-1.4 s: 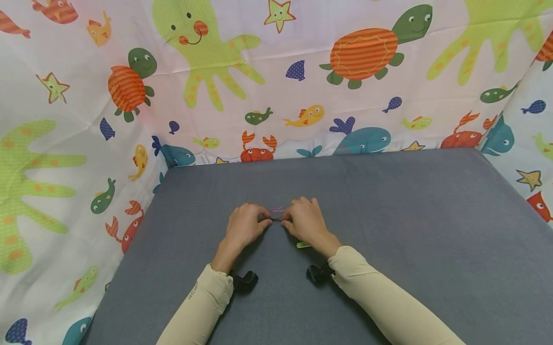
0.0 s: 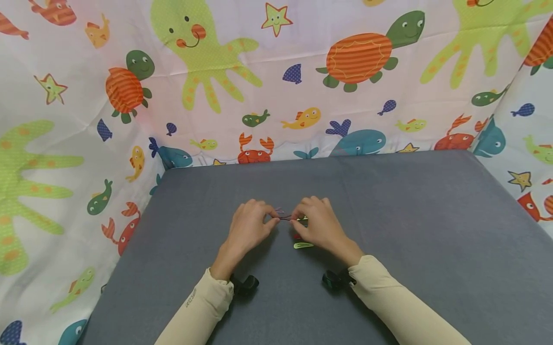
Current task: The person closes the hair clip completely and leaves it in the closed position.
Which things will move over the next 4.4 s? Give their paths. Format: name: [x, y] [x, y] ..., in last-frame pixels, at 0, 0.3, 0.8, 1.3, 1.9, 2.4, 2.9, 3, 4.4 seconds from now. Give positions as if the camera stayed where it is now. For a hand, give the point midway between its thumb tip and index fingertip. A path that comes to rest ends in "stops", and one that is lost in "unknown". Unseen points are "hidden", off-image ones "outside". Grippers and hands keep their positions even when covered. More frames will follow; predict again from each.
red snap hair clip: [285, 218] [290, 219] [293, 222] [294, 222] [296, 221] stops
left hand: [281, 219] [285, 221] [290, 224] [292, 223] [294, 222] stops

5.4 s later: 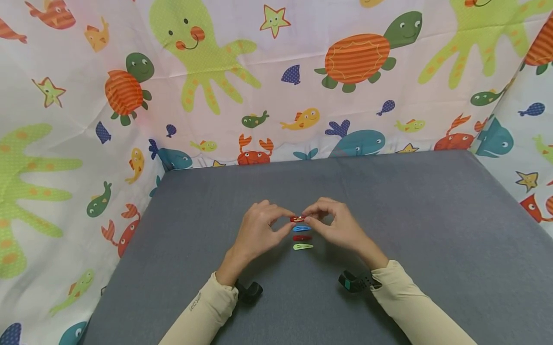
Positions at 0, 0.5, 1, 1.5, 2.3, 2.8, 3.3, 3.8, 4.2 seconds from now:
red snap hair clip: [298, 219] [300, 222] [299, 234] [299, 249] [302, 256] stops
left hand: [296, 220] [295, 222] [296, 235] [296, 251] [298, 256] [298, 256] [298, 255] [297, 254] [289, 242]
right hand: [305, 218] [306, 224] [308, 235] [308, 249] [310, 255] [310, 256] [310, 256] [309, 254] [308, 248]

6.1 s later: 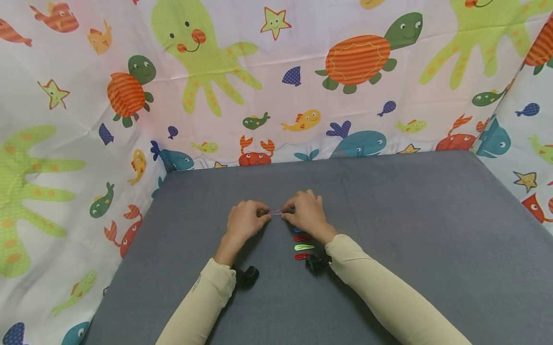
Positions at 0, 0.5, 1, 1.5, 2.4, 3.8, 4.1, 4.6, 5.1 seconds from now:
pink snap hair clip: [276, 213] [277, 213] [276, 213] [278, 214] [287, 211] [296, 217] [298, 217] [299, 221] [299, 222]
left hand: [273, 212] [273, 212] [273, 213] [274, 213] [285, 213] [295, 219] [297, 219] [298, 222] [298, 223]
right hand: [284, 213] [284, 213] [284, 213] [286, 215] [295, 215] [303, 220] [305, 220] [303, 223] [303, 224]

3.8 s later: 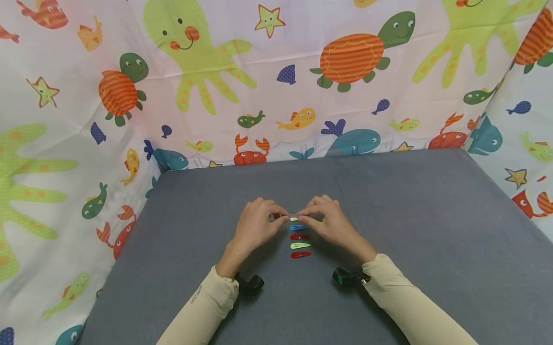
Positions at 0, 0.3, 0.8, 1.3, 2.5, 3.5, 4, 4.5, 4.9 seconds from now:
pink snap hair clip: [292, 216] [294, 216] [295, 219] [294, 221] [295, 221] [296, 219] [300, 219] [299, 219] [298, 233]
left hand: [291, 217] [293, 217] [294, 220] [294, 222] [296, 221] [296, 219] [296, 221] [296, 223] [295, 235]
right hand: [299, 218] [301, 218] [299, 221] [299, 223] [301, 222] [303, 220] [302, 221] [302, 220] [302, 233]

